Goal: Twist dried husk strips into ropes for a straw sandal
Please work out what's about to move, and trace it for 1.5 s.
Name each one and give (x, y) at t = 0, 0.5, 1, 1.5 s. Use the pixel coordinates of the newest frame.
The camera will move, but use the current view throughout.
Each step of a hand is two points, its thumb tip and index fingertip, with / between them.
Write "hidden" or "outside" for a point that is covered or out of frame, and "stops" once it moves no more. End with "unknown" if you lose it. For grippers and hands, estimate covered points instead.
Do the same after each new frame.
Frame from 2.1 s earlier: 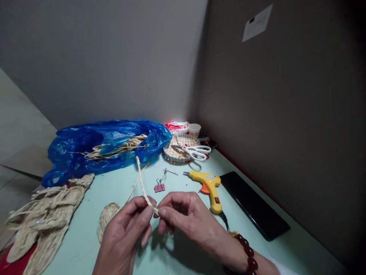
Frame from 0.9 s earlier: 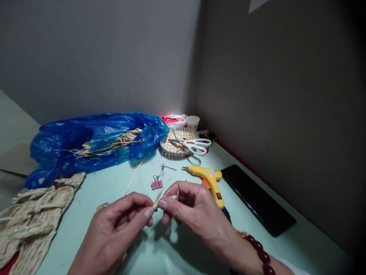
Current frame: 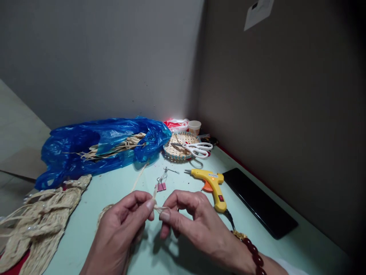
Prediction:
thin twisted husk rope: (154, 205) (161, 205) (152, 198) (161, 209)
left hand: (159, 200)/(155, 206) (166, 203)/(160, 210) (158, 199)/(152, 202) (169, 207)/(161, 212)
right hand: (159, 213)/(161, 228) (163, 208)/(168, 206) (164, 226)/(162, 229) (166, 210)/(170, 220)

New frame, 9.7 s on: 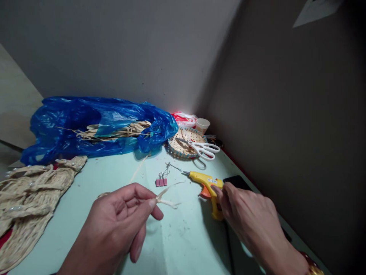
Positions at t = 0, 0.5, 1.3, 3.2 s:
thin twisted husk rope: (158, 199) (159, 200) (158, 218) (156, 208)
left hand: (161, 196)/(157, 213) (164, 199)/(158, 212) (158, 211)/(164, 223) (165, 206)/(160, 215)
right hand: (216, 188)/(225, 200) (177, 221)/(161, 208) (170, 200)/(173, 206) (170, 220)/(168, 202)

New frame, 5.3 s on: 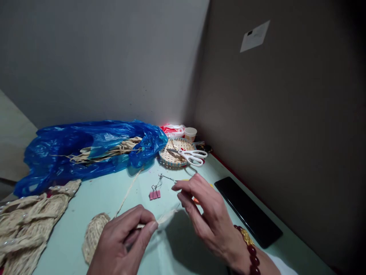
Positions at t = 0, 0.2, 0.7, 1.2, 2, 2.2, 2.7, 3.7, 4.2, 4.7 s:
thin twisted husk rope: (156, 222) (157, 220) (156, 230) (162, 225) (157, 228) (161, 230) (160, 228) (159, 232) (156, 229) (142, 217)
left hand: (157, 220)/(154, 237) (156, 217)/(151, 236) (156, 220)/(151, 246) (161, 222)/(156, 240) (158, 222)/(154, 243) (156, 223)/(155, 243) (153, 221)/(154, 239) (148, 227)/(154, 242) (144, 220)/(147, 239) (131, 209)/(127, 233)
right hand: (182, 195)/(174, 195) (183, 209)/(174, 210) (165, 229)/(160, 236) (172, 221)/(185, 236) (160, 231)/(162, 235) (166, 231)/(170, 240) (161, 231)/(168, 237) (162, 242)/(159, 230) (166, 233)/(167, 250) (177, 203)/(184, 226)

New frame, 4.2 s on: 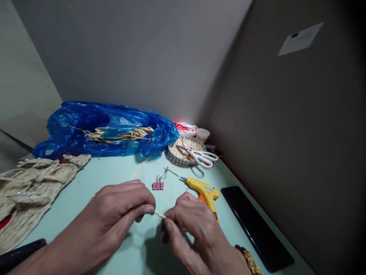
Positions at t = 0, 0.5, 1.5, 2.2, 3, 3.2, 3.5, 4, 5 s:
thin twisted husk rope: (159, 215) (147, 199) (154, 215) (156, 213) (155, 219) (147, 204) (140, 195) (134, 203) (141, 211)
left hand: (150, 202)/(149, 221) (140, 187)/(132, 210) (150, 204)/(144, 223) (151, 199)/(144, 218) (155, 204)/(139, 226) (142, 197)/(137, 205) (118, 182)/(117, 193) (123, 170)/(125, 174) (149, 180)/(150, 179)
right hand: (169, 222)/(167, 239) (186, 194)/(189, 219) (164, 218)/(163, 228) (171, 204)/(173, 219) (155, 222)/(154, 231) (159, 213)/(162, 223) (164, 204)/(172, 219) (148, 232)/(152, 243) (139, 261)/(149, 268)

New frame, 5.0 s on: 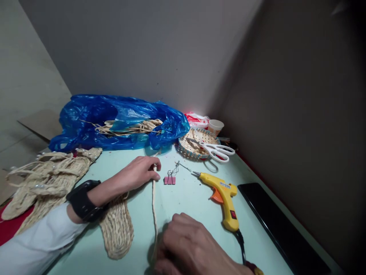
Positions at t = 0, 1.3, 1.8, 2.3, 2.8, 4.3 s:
braided husk rope: hidden (147, 163) (175, 215) (166, 251) (160, 232) (181, 212)
left hand: (160, 175)/(161, 174) (143, 170)/(137, 175) (168, 225)/(153, 235) unknown
right hand: (155, 260)/(166, 269) (177, 243)/(167, 248) (186, 213)/(182, 213) (164, 244)/(164, 239) (153, 249)/(167, 261) (188, 208)/(187, 200)

